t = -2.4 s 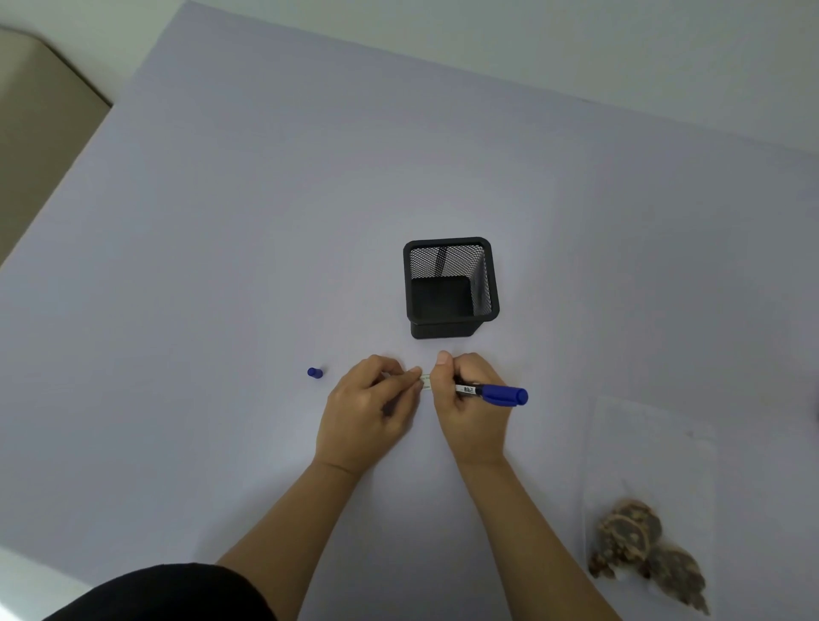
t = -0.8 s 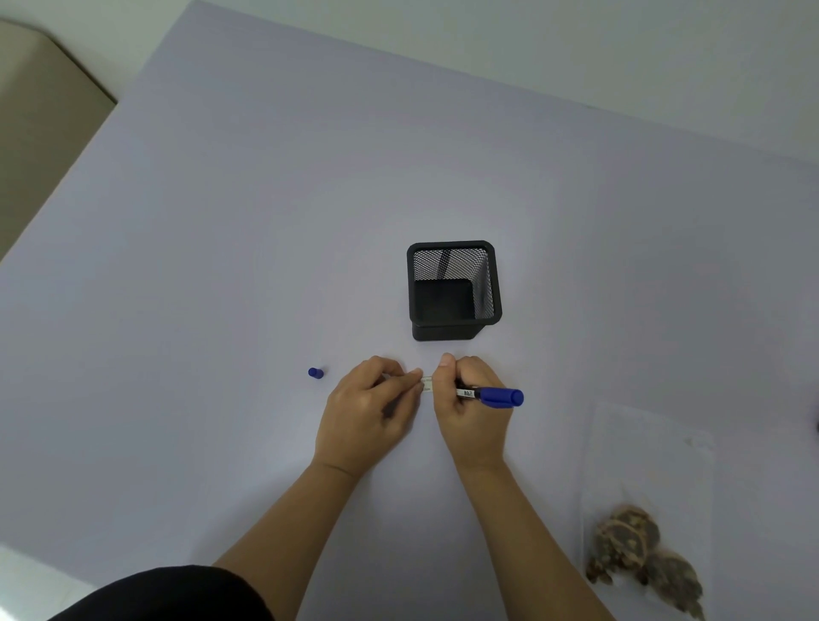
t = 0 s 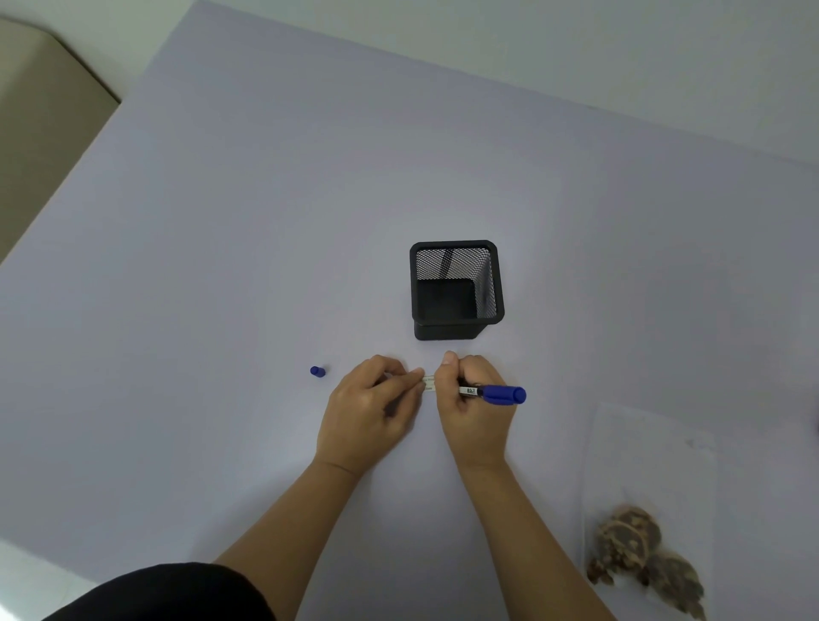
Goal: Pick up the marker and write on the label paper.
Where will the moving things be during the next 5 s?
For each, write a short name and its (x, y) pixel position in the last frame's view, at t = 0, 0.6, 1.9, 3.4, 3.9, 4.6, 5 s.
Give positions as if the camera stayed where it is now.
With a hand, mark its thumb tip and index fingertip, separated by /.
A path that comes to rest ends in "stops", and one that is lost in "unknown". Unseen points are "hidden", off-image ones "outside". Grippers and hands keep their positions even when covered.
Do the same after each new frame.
blue marker: (477, 391) (477, 393) (481, 392) (479, 394) (480, 393) (501, 381) (576, 383)
right hand: (452, 354)/(451, 389) (453, 355)/(452, 388) (457, 354)/(455, 386) (455, 354)/(455, 387) (454, 353)/(455, 385) (476, 344)/(470, 381) (553, 341)/(530, 368)

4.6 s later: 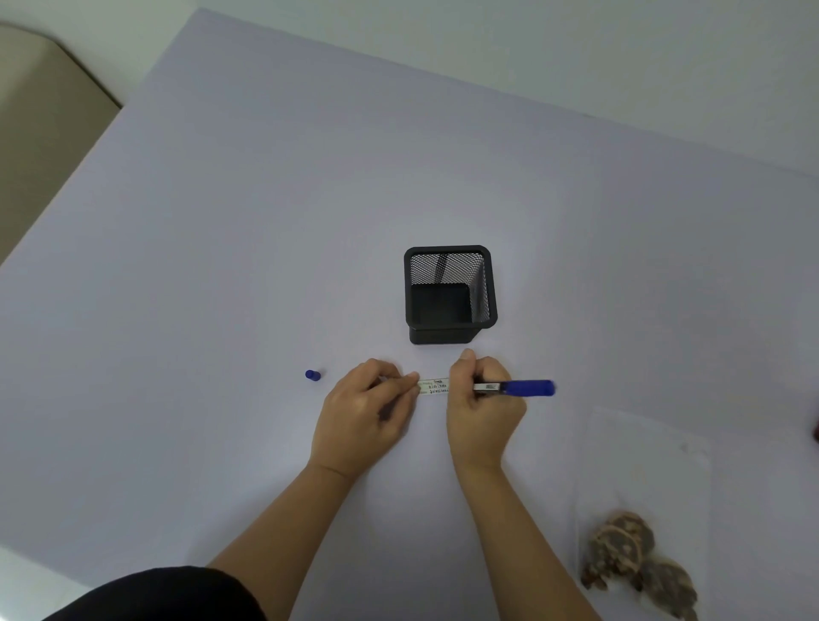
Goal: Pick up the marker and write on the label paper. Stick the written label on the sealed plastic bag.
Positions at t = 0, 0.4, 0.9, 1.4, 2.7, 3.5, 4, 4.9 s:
blue marker: (493, 387) (567, 389) (599, 443) (686, 472) (630, 450) (596, 325) (449, 284) (454, 281)
small blue marker cap: (312, 375) (312, 375) (312, 375) hidden (476, 440) (466, 339) (443, 329) (422, 320)
left hand: (411, 385)/(411, 376) (409, 384)/(411, 372) (409, 383)/(411, 379) (321, 372)/(313, 328) (459, 430)/(478, 433) (447, 327)/(463, 331) (406, 295)/(422, 258) (416, 389)/(414, 371)
right hand: (468, 350)/(462, 386) (544, 347)/(521, 374) (586, 398)/(549, 414) (631, 412)/(628, 434) (596, 409)/(603, 428) (616, 295)/(633, 292) (458, 253)/(460, 244) (446, 385)/(446, 366)

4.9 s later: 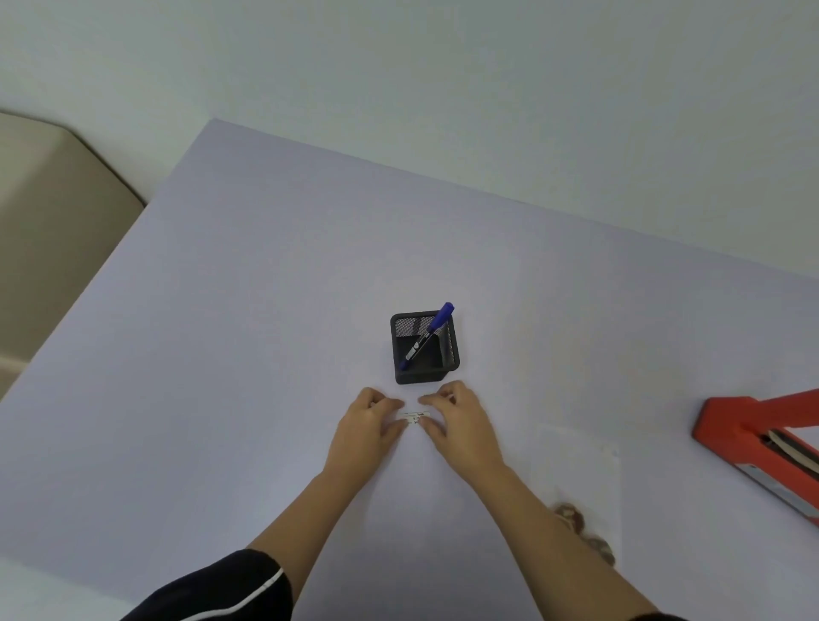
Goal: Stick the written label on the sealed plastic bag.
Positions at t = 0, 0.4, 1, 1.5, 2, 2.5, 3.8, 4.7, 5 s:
small white written label: (416, 417) (419, 422) (458, 499) (475, 536) (475, 536) (481, 540) (460, 491) (412, 421) (491, 458)
white label backing paper: (416, 417) (419, 422) (457, 492) (473, 523) (472, 520) (476, 522) (464, 481) (428, 413) (425, 413)
left hand: (402, 419)/(399, 405) (408, 419)/(409, 419) (432, 505)/(440, 468) (439, 540)/(440, 501) (442, 512)/(449, 515) (442, 510)/(457, 525) (420, 469)/(436, 479) (388, 413)/(397, 419) (472, 448)/(479, 456)
right hand: (425, 414)/(423, 400) (427, 420)/(428, 416) (470, 484)/(469, 481) (490, 521)/(490, 516) (488, 524)/(487, 523) (496, 525)/(487, 519) (457, 502)/(457, 493) (446, 406)/(456, 392) (553, 466)/(553, 450)

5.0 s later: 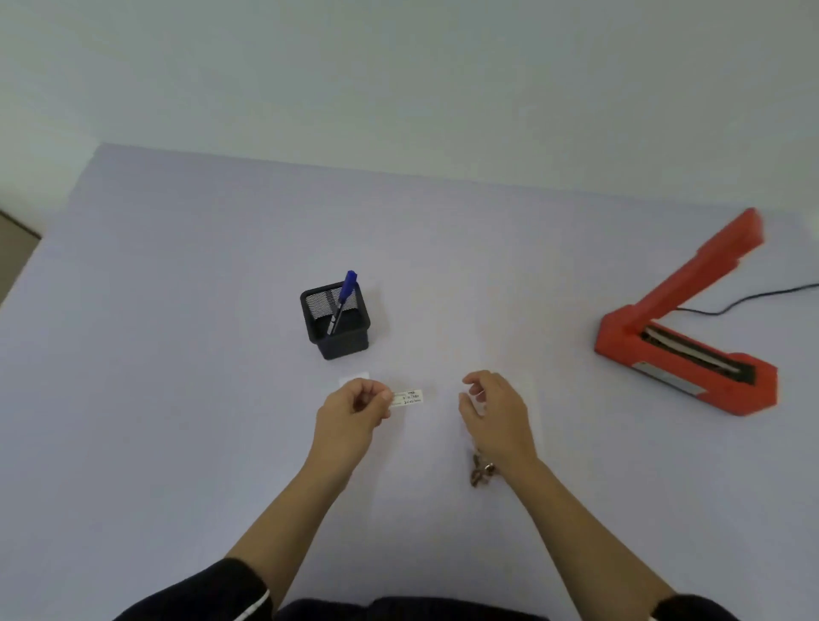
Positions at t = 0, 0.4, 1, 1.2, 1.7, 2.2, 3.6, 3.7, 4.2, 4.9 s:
small white written label: (406, 398) (504, 400) (502, 399) (503, 400) (503, 400) (500, 402) (502, 399) (508, 398) (503, 254) (490, 197)
clear plastic bag of dried mushrooms: (486, 461) (486, 461) (486, 461) (486, 461) (486, 461) (486, 461) (486, 461) (510, 429) (504, 279) (490, 215)
left hand: (389, 393)/(395, 398) (488, 389)/(488, 393) (489, 390)/(488, 392) (490, 391)/(488, 394) (489, 418)/(491, 402) (479, 424)/(484, 397) (491, 443)/(457, 413) (494, 446)/(462, 418) (485, 286)/(463, 268) (471, 220)/(457, 212)
right hand: (471, 397)/(469, 384) (532, 412)/(527, 398) (523, 401)/(525, 392) (515, 397)/(523, 391) (515, 397)/(521, 391) (522, 422)/(512, 398) (531, 441)/(552, 419) (521, 447)/(544, 419) (512, 306)/(535, 273) (497, 231)/(513, 216)

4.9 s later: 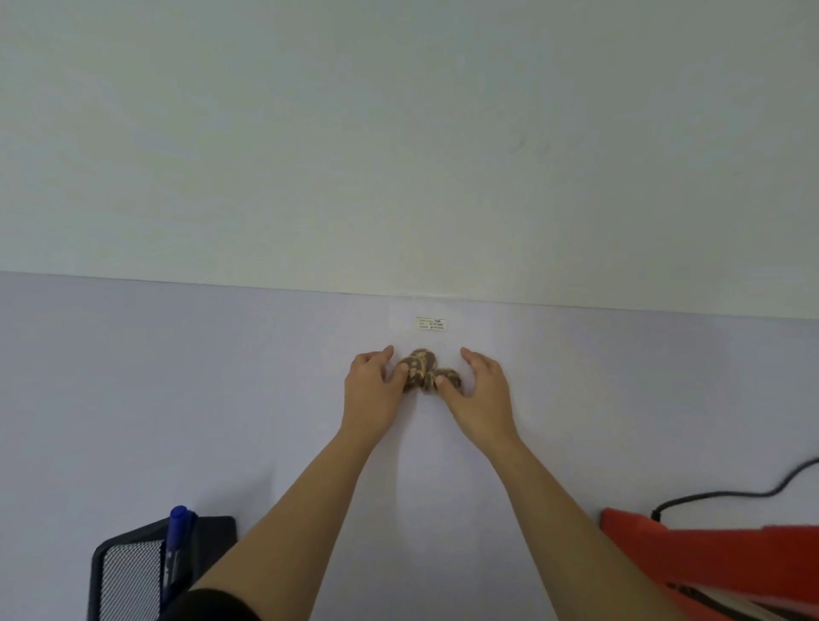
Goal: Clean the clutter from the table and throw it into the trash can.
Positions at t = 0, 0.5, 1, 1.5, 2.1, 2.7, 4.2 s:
blue marker: (173, 560) (173, 560) (177, 525) (338, 286) (357, 277) (345, 286) (345, 286)
black mesh pen holder: (160, 570) (160, 570) (172, 536) (332, 305) (352, 293) (339, 298) (339, 298)
left hand: (402, 362)/(388, 345) (275, 474)/(251, 425) (220, 564)/(135, 511) (360, 318)/(305, 268) (384, 308)/(327, 249) outside outside
right hand: (439, 377)/(462, 349) (385, 465)/(401, 432) (365, 531)/(413, 479) (371, 525)/(413, 474) (371, 524)/(416, 473) (386, 527)/(386, 523) outside

